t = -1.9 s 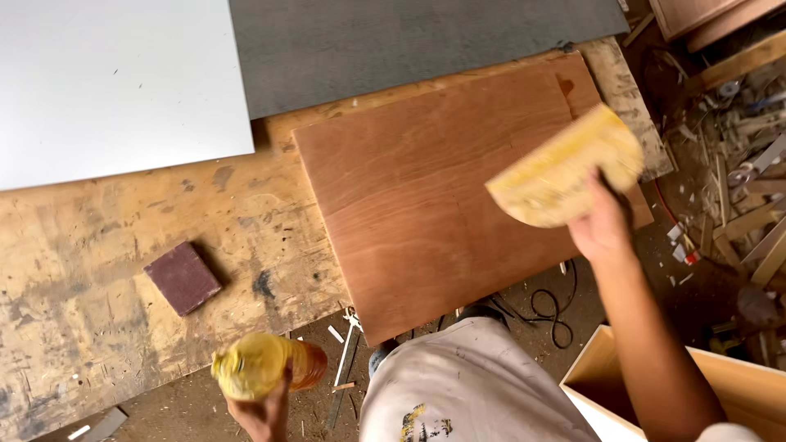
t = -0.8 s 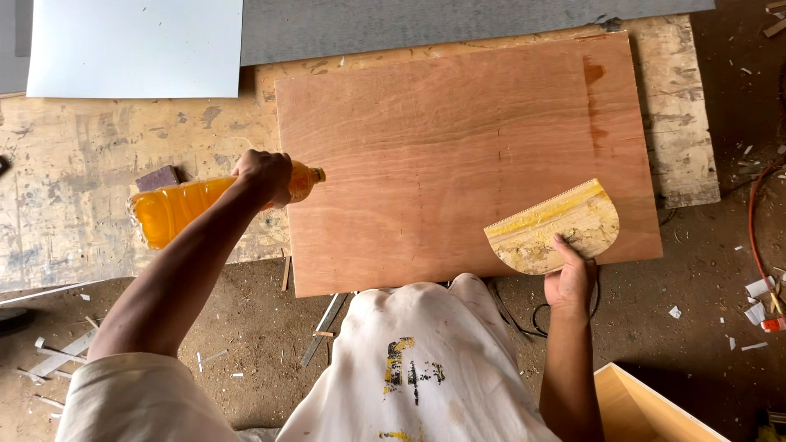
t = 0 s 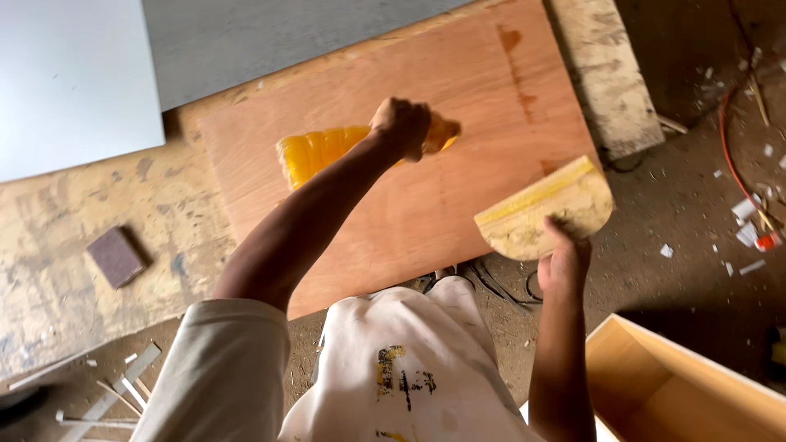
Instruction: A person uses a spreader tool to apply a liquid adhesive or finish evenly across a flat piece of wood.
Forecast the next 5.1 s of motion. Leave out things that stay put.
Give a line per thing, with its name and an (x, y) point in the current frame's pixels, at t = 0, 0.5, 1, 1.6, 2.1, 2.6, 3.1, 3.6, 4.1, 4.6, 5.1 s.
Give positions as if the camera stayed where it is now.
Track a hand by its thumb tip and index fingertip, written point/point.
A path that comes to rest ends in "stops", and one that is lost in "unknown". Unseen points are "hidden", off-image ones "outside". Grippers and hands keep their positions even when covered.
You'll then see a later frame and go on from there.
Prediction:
plastic bottle of amber glue: (350, 147) (437, 115) (118, 208) (79, 265) (81, 276) stops
half-round notched spreader: (545, 211) (528, 112) (400, 172) (348, 187) (315, 186) (194, 215) (294, 154) (221, 173) (246, 121) (293, 130) (167, 140)
left hand: (417, 158)/(419, 126) (453, 137)/(441, 83) (135, 205)/(45, 213) (86, 253)/(24, 267) (86, 278)/(9, 289) (154, 328)/(137, 322) (306, 294)/(301, 270) (319, 302)/(313, 280) (309, 295)/(303, 267) stops
right hand: (542, 215)/(562, 208) (544, 128)/(528, 98) (417, 201)/(410, 185) (352, 211)/(363, 203) (311, 210)/(321, 205) (196, 237)/(210, 233) (286, 156)/(299, 154) (220, 202)/(230, 200) (248, 115)/(250, 120) (284, 131)/(283, 126) (171, 134)/(168, 138)

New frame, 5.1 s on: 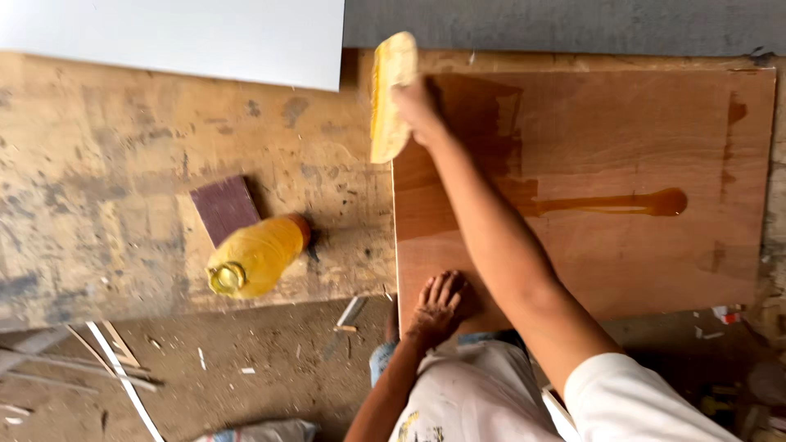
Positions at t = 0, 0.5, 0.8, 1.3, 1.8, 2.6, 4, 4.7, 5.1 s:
half-round notched spreader: (392, 98) (523, 205) (484, 194) (398, 282) (506, 230) (436, 279) (479, 91) (475, 91) (467, 117)
left hand: (463, 316)/(463, 285) (467, 332)/(474, 310) (477, 351)/(485, 331) (472, 358)/(480, 346) (494, 365)/(502, 348) (510, 374)/(516, 352) (499, 358)/(508, 340) (500, 356)/(510, 340) (490, 364)/(506, 340)
right hand: (398, 93)/(397, 98) (523, 208)/(530, 206) (476, 222)/(486, 216) (405, 286)/(408, 291) (516, 252)/(520, 242) (463, 301)/(471, 301) (483, 99)/(464, 83) (482, 104)/(460, 81) (483, 127)/(459, 119)

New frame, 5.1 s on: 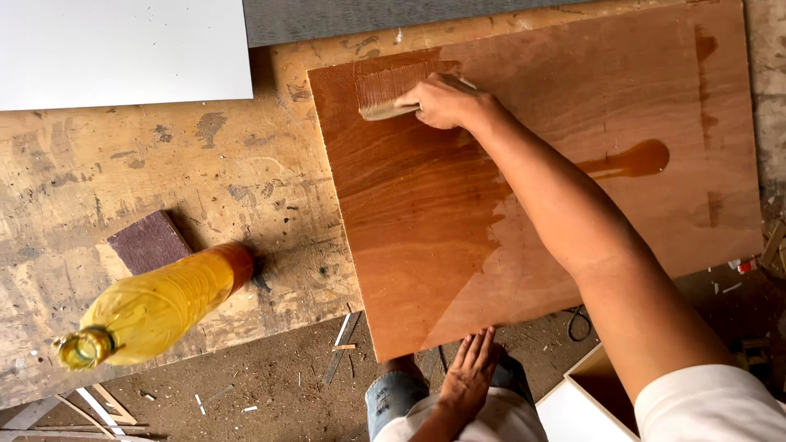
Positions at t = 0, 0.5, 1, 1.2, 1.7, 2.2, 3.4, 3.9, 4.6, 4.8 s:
half-round notched spreader: (405, 104) (435, 255) (464, 367) (471, 397) (481, 89) (465, 68) (494, 241) (507, 372) (522, 61) (519, 54)
left hand: (485, 372)/(499, 343) (491, 394)/(499, 371) (352, 393)/(348, 372) (337, 328)/(332, 310) (323, 240)/(308, 227) (317, 232)/(302, 221) (322, 236)/(309, 228) (323, 240)/(312, 231) (319, 236)/(306, 226) (319, 237)/(303, 225)
right hand: (424, 113)/(398, 109) (453, 259)/(418, 256) (475, 380)/(458, 374) (497, 403)/(473, 392) (483, 100)/(463, 87) (470, 80)/(447, 60) (500, 257)/(479, 251) (532, 375)/(510, 371) (525, 68)/(504, 53) (528, 63)/(502, 48)

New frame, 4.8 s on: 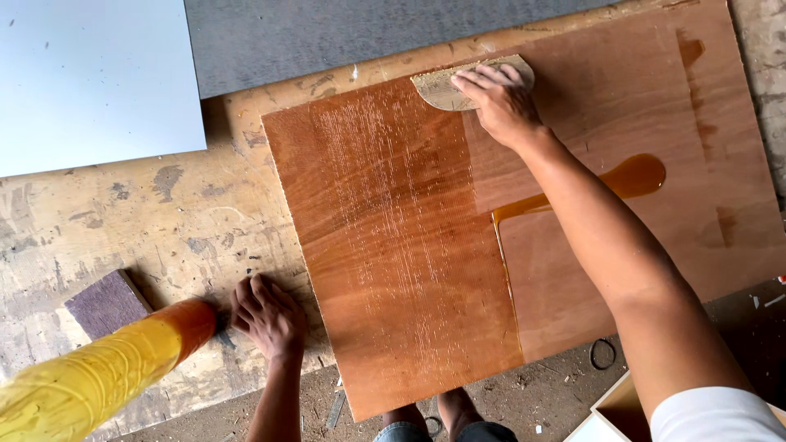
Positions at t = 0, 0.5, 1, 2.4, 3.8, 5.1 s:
half-round notched spreader: (472, 82) (467, 83) (474, 106) (511, 128) (502, 123) (558, 205)
right hand: (482, 91)/(453, 78) (479, 95)/(449, 78) (492, 121)/(460, 115) (514, 137)/(491, 124) (536, 121)/(501, 121) (573, 218)/(550, 202)

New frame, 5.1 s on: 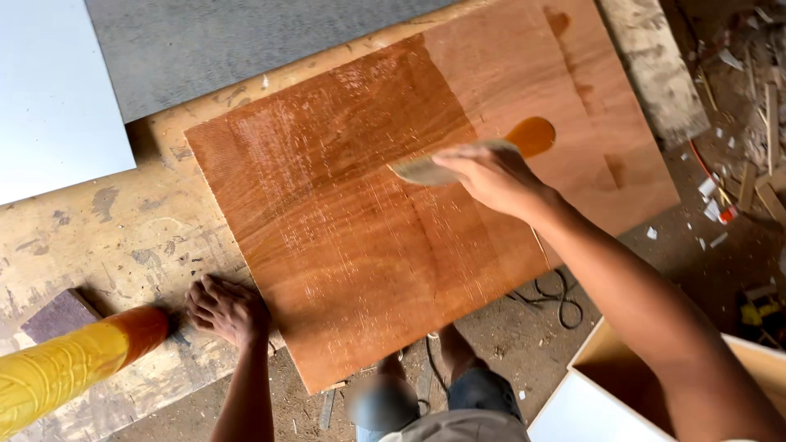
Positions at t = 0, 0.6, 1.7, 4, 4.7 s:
half-round notched spreader: (445, 165) (367, 77) (456, 288) (460, 127) (548, 290)
left hand: (224, 282)/(206, 276) (217, 279)/(198, 272) (222, 285)/(202, 278) (234, 241)/(232, 243) (246, 274)/(214, 269)
right hand: (458, 173)/(439, 163) (370, 82)/(351, 73) (470, 301)/(452, 292) (482, 127)/(465, 137) (573, 284)/(543, 285)

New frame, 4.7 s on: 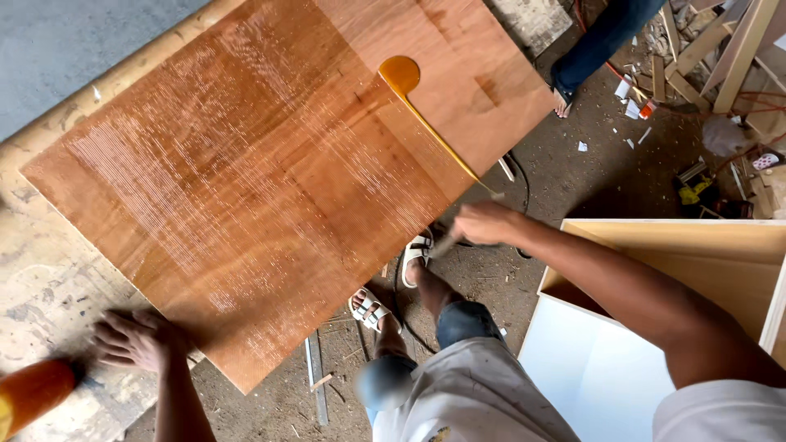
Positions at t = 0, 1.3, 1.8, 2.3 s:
half-round notched spreader: (450, 237) outside outside outside
right hand: (469, 224)/(446, 234) (322, 2)/outside (323, 2)/outside outside/(315, 6)

